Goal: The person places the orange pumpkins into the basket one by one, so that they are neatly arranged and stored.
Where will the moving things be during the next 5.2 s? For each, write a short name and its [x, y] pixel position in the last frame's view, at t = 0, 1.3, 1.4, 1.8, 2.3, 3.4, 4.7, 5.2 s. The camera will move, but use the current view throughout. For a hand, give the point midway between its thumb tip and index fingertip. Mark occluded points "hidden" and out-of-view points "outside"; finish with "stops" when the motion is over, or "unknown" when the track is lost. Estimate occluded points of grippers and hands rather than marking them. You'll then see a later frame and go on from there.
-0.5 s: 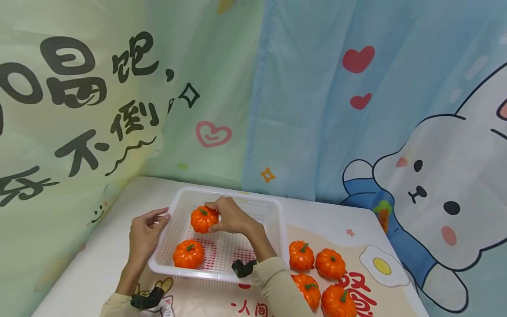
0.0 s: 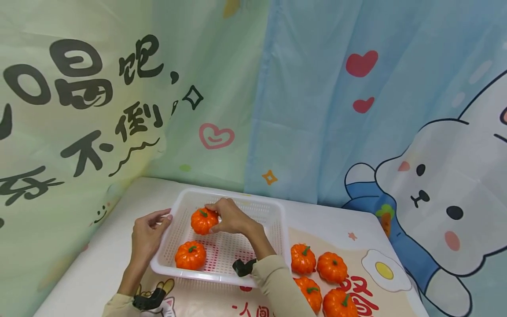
right hand: [215, 217] [211, 224] [211, 224] [212, 225] [214, 224] [242, 217] [302, 227] [306, 243]

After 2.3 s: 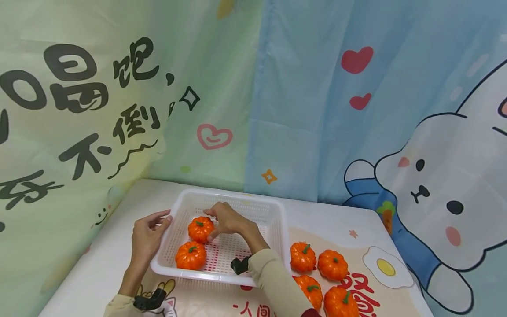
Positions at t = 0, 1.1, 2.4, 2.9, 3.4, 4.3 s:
right hand: [214, 224] [240, 216] [301, 226] [305, 241] [304, 248] [302, 250]

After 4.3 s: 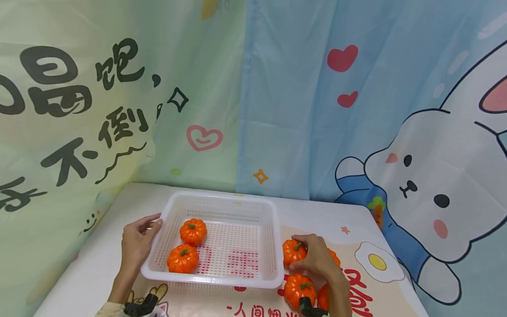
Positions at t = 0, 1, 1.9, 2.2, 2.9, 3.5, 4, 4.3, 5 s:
small orange pumpkin: [295, 254] [299, 249] [300, 248] [295, 247] [282, 244] [268, 246] [256, 249] [249, 251] [238, 256]
right hand: [294, 248] [299, 245] [300, 242] [294, 242] [282, 238] [267, 241] [255, 245] [249, 247] [240, 251]

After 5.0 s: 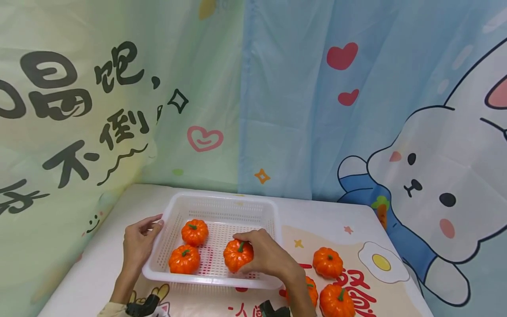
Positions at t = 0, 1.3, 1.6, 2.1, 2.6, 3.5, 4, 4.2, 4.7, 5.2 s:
small orange pumpkin: [238, 256] [224, 259] [221, 260] [217, 261] stops
right hand: [241, 251] [227, 256] [224, 256] [221, 257] [220, 260] [216, 261] [225, 256] [231, 250] [250, 239] [282, 233]

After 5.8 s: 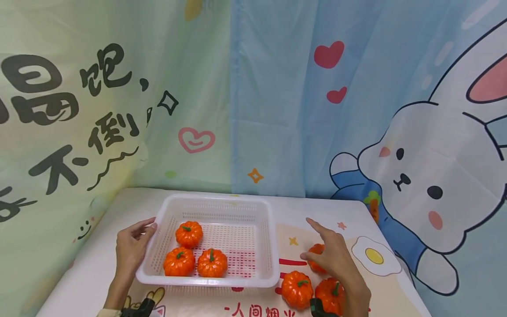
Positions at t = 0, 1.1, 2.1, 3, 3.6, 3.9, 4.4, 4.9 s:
small orange pumpkin: [320, 258] [320, 258] [320, 257] [318, 252] [317, 251] [315, 250] [311, 249] [308, 247]
right hand: [308, 233] [324, 249] [323, 250] [320, 246] [319, 246] [317, 245] [312, 244] [309, 243]

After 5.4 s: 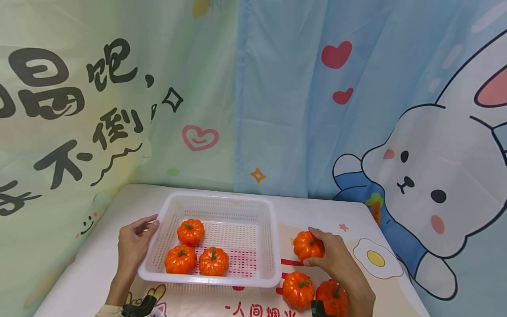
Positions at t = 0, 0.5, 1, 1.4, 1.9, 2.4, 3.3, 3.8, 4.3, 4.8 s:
small orange pumpkin: [308, 247] [305, 245] [302, 243] [299, 242] [294, 240] [289, 239] [275, 237] [268, 235] [256, 233] [247, 234]
right hand: [309, 242] [306, 240] [303, 238] [300, 237] [295, 236] [290, 234] [276, 232] [270, 231] [258, 229] [250, 230]

